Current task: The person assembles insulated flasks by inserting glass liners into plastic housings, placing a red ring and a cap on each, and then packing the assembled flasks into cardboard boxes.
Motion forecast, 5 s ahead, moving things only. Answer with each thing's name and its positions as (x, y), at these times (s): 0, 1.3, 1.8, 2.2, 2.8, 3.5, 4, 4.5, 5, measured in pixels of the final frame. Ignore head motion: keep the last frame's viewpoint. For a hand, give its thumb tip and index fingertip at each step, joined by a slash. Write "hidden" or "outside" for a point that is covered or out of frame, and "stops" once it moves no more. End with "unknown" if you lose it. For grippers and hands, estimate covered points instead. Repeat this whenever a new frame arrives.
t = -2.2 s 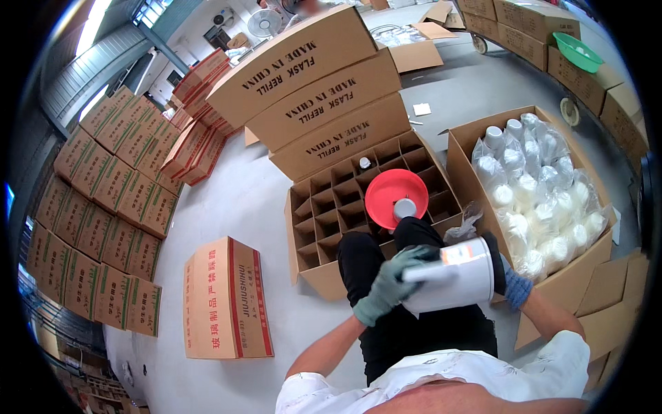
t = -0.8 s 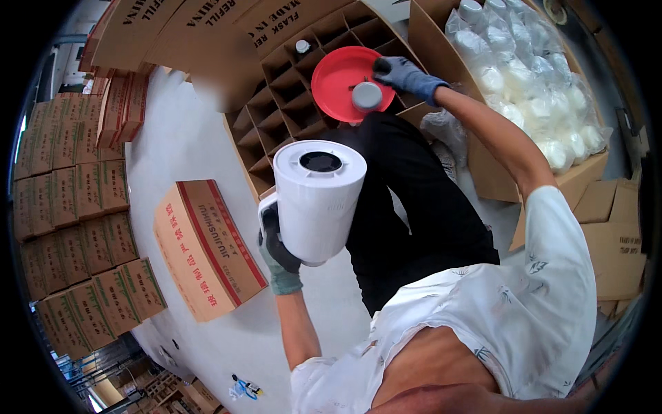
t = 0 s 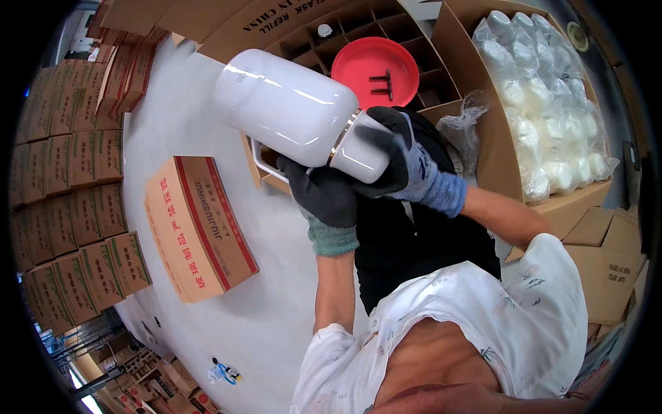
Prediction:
white plastic flask with handle: (284, 107) (340, 177) (331, 166) (338, 174) (347, 166) (337, 166) (337, 176) (335, 160) (373, 235)
two-pronged metal wrench: (385, 84) (394, 70) (397, 110) (386, 149) (410, 146) (412, 142) (394, 172) (394, 126) (390, 81)
left hand: (326, 153)/(303, 132) (289, 199)/(294, 186) (280, 161)/(293, 154) (287, 161)/(293, 156) (287, 171)/(288, 156) (279, 160)/(280, 148) (299, 152)/(307, 148) (270, 159)/(270, 142) (372, 202)/(361, 162)
right hand: (366, 179)/(362, 132) (390, 76)/(388, 73) (409, 122)/(393, 97) (409, 162)/(382, 151) (414, 159)/(401, 136) (404, 144)/(396, 135) (419, 167)/(396, 180) (407, 135)/(392, 122) (399, 68)/(401, 71)

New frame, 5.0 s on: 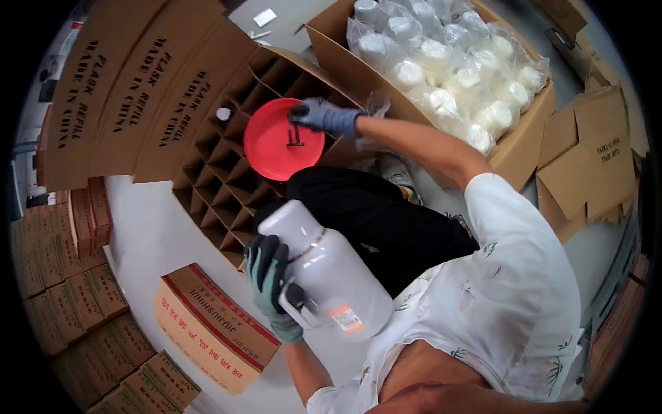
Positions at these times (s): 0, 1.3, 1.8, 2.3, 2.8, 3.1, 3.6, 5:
white plastic flask with handle: (336, 285) (385, 256) (385, 256) (391, 260) (374, 1) (355, 13) (341, 24) (341, 24)
white cup-shaped cap: (290, 226) (344, 209) (344, 209) hidden hidden hidden hidden hidden
clear plastic bag: (375, 108) (293, 168) (341, 248) (380, 267) outside (353, 10) (340, 22) (340, 22)
white plastic flask with handle: hidden hidden hidden hidden hidden hidden (380, 14) (345, 266)
left hand: (299, 277)/(278, 245) (268, 199)/(263, 185) (370, 309)/(354, 295) (444, 324)/(441, 297) (394, 226)/(393, 198) (385, 165)/(377, 140) (382, 168)/(378, 147) (310, 233)/(314, 220)
right hand: (291, 119)/(297, 118) (354, 169)/(330, 144) (427, 248)/(417, 239) (415, 252)/(401, 219) (380, 1)/outside (341, 23)/(345, 20) (371, 8)/(372, 14) (325, 186)/(270, 160)

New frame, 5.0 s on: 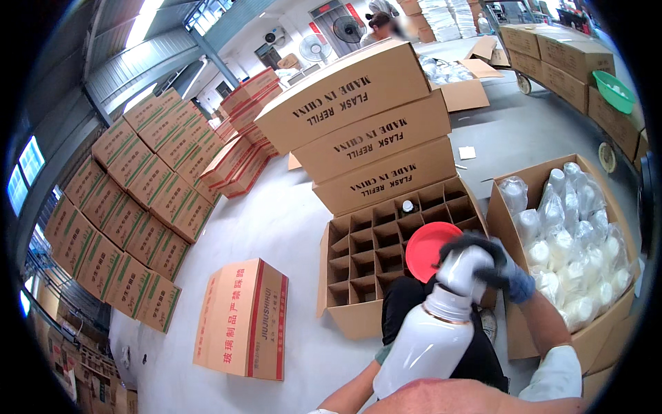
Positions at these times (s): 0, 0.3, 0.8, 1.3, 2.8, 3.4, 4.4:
white plastic flask with handle: (426, 347) (403, 291) (444, 317) (436, 350) (465, 377) (466, 362) (425, 352)
white cup-shaped cap: (464, 270) (450, 253) (443, 261) (435, 269) stops
round white flask base with black center: hidden hidden hidden (434, 320) (506, 351) (497, 337) (433, 315)
left hand: (413, 321)/(421, 316) (374, 307)/(380, 294) (399, 319)/(399, 299) (404, 317)/(415, 306) (435, 356)/(436, 343) (425, 357)/(431, 344) (428, 344)/(440, 340)
right hand: (473, 273)/(457, 246) (446, 236)/(458, 226) (452, 292)/(444, 271) (451, 330)/(443, 320) (498, 343)/(494, 329) (488, 337)/(483, 323) (472, 346)/(458, 301)

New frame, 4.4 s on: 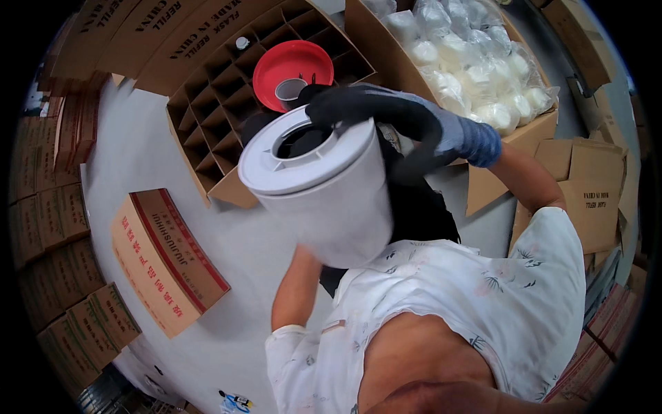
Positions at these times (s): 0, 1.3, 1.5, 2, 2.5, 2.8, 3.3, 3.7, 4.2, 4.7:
white plastic flask with handle: (326, 191) (333, 194) (333, 194) (333, 194) (333, 194) (333, 194) (333, 194) (329, 197) (290, 195) (291, 169)
round white flask base with black center: (306, 145) (307, 139) (265, 108) (286, 71) (303, 65) stops
silver glass flask liner: (242, 43) (242, 43) (242, 43) (242, 43) (253, 43) (240, 28) (260, 78) (272, 174) (303, 168) (300, 117)
left hand: (324, 180)/(338, 170) (237, 200)/(237, 177) (271, 151)/(251, 116) (263, 94)/(242, 80) (261, 89)/(241, 75) (247, 84)/(228, 78) (237, 98)/(225, 86) (273, 188)/(247, 157) (292, 225)/(268, 201) (302, 210)/(294, 193)
right hand: (387, 172)/(332, 111) (364, 106)/(355, 69) (293, 143)/(255, 102) (284, 86)/(263, 65) (247, 48)/(240, 39) (252, 15)/outside (319, 100)/(310, 53) (393, 203)/(384, 159) (333, 216)/(281, 136) (298, 154)/(271, 76)

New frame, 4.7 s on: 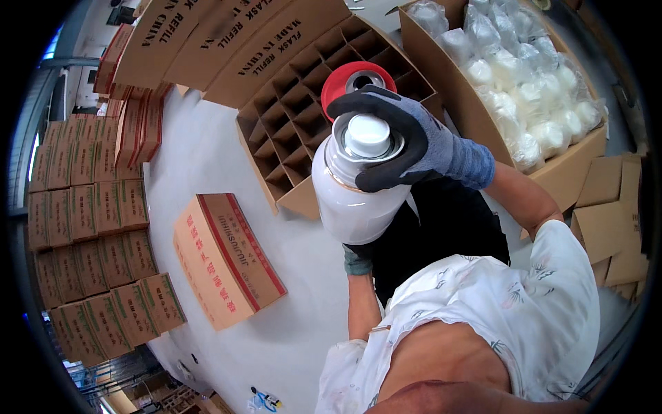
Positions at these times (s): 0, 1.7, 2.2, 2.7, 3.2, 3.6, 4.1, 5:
white plastic flask with handle: (357, 186) (395, 197) (395, 197) (395, 197) (409, 203) (422, 207) (431, 228) (433, 170)
round white flask base with black center: (365, 83) (319, 68) (344, 85) (344, 119) (394, 169) (426, 177) (461, 196) hidden
silver glass flask liner: (365, 140) (380, 185) hidden hidden hidden hidden hidden hidden
left hand: (365, 225)/(359, 208) (309, 109)/(307, 94) (300, 95)/(332, 75) (331, 135)/(336, 126) (389, 187)/(386, 164) (381, 181)/(378, 159) (398, 208)/(409, 202) (397, 157)/(397, 143)
right hand: (364, 177)/(340, 108) (335, 90)/(318, 61) (356, 105)/(346, 63) (382, 108)/(374, 99) (380, 155)/(367, 152) (421, 180)/(405, 156) (466, 205)/(446, 175) (472, 135)/(452, 108)

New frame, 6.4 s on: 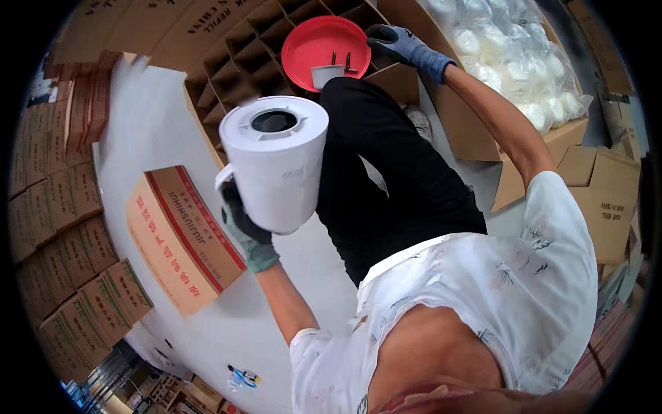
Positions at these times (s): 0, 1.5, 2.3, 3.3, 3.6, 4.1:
two-pronged metal wrench: (342, 64) (342, 64) (342, 64) (350, 141) (355, 148) (354, 91)
white plastic flask with handle: (275, 168) (248, 98) (187, 134) (301, 173) (307, 170) (306, 159)
white cup-shaped cap: (328, 76) (340, 114) (280, 191) hidden hidden hidden
round white flask base with black center: (274, 122) hidden hidden (322, 151) (333, 141) (320, 131)
left hand: (231, 191)/(239, 176) (309, 140)/(276, 113) (211, 197)/(208, 175) (250, 152)/(257, 146) (264, 161)/(266, 150) (243, 157)/(248, 148)
right hand: (371, 47)/(367, 40) (365, 159)/(349, 176) (319, 103)/(307, 105) (361, 141)/(331, 155) (354, 150)/(331, 141) (371, 121)/(356, 97)

